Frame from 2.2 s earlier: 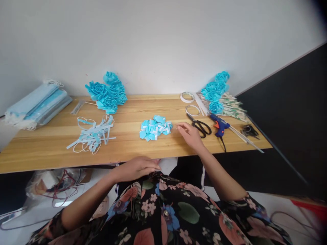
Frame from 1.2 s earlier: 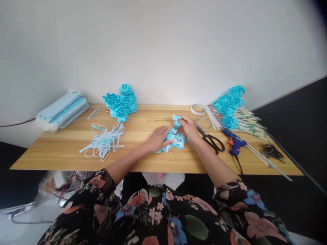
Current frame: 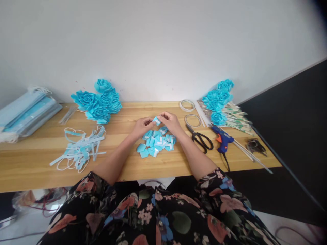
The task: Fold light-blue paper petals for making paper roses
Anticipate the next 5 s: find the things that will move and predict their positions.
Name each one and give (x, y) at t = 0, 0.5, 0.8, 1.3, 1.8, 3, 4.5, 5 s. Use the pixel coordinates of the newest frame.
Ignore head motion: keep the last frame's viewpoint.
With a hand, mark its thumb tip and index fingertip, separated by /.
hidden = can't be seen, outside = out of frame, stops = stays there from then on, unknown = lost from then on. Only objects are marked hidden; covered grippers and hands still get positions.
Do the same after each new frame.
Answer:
right hand: (158, 117)/(158, 119) (159, 116)/(155, 114) (156, 121)/(154, 113) (155, 122)/(153, 115) (155, 122)/(153, 115) (156, 121)/(154, 114) (156, 120)/(155, 112) (159, 117)/(158, 110)

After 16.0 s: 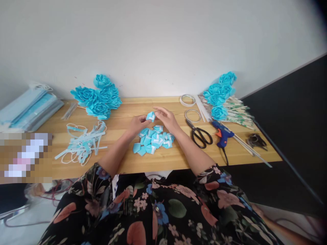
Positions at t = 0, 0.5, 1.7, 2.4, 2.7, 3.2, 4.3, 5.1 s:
left hand: (153, 120)/(152, 122) (153, 122)/(150, 123) (147, 116)/(145, 119) (149, 117)/(149, 118) (150, 118)/(149, 120) (150, 118)/(149, 120) (149, 116)/(147, 118) (146, 115)/(145, 118)
right hand: (156, 113)/(153, 108) (155, 116)/(151, 108) (156, 114)/(154, 109) (152, 118)/(151, 117) (153, 118)/(151, 118) (153, 118)/(151, 118) (154, 117)/(153, 117) (160, 112)/(158, 114)

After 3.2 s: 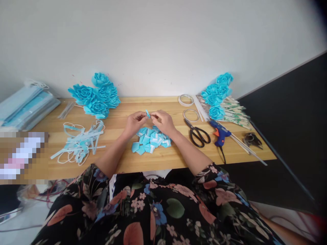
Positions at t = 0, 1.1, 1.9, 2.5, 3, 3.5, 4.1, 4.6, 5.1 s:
small white tape backing strip: hidden hidden (155, 111) (83, 123) hidden hidden hidden hidden hidden
left hand: (148, 117)/(147, 119) (147, 115)/(146, 117) (145, 114)/(143, 117) (144, 115)/(142, 119) (142, 111)/(140, 117) (145, 114)/(143, 119) (145, 113)/(143, 115) (147, 116)/(148, 117) (147, 115)/(146, 115)
right hand: (152, 117)/(150, 118) (153, 116)/(151, 117) (158, 111)/(157, 113) (86, 120)/(87, 125) (137, 90)/(135, 90) (152, 109)/(152, 112) (153, 114)/(153, 116) (150, 114)/(149, 116) (151, 115)/(148, 117)

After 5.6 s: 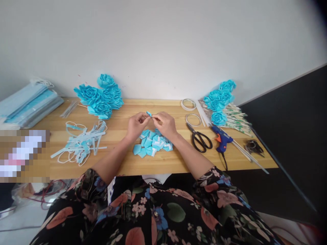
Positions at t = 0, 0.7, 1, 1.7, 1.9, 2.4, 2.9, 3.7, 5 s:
small white tape backing strip: hidden hidden hidden hidden (147, 114) (129, 101) (81, 129) hidden hidden
left hand: (150, 118)/(149, 119) (150, 118)/(150, 117) (149, 118)/(150, 118) (148, 118)/(148, 119) (147, 117)/(147, 118) (128, 102)/(127, 104) (80, 133)/(81, 132) (82, 132)/(82, 131) (140, 121)/(143, 120)
right hand: (154, 118)/(150, 120) (154, 118)/(151, 120) (154, 118)/(152, 120) (155, 119)/(152, 120) (155, 118)/(152, 119) (160, 116)/(159, 118) (152, 113)/(151, 116) (167, 121)/(162, 117) (164, 124)/(164, 122)

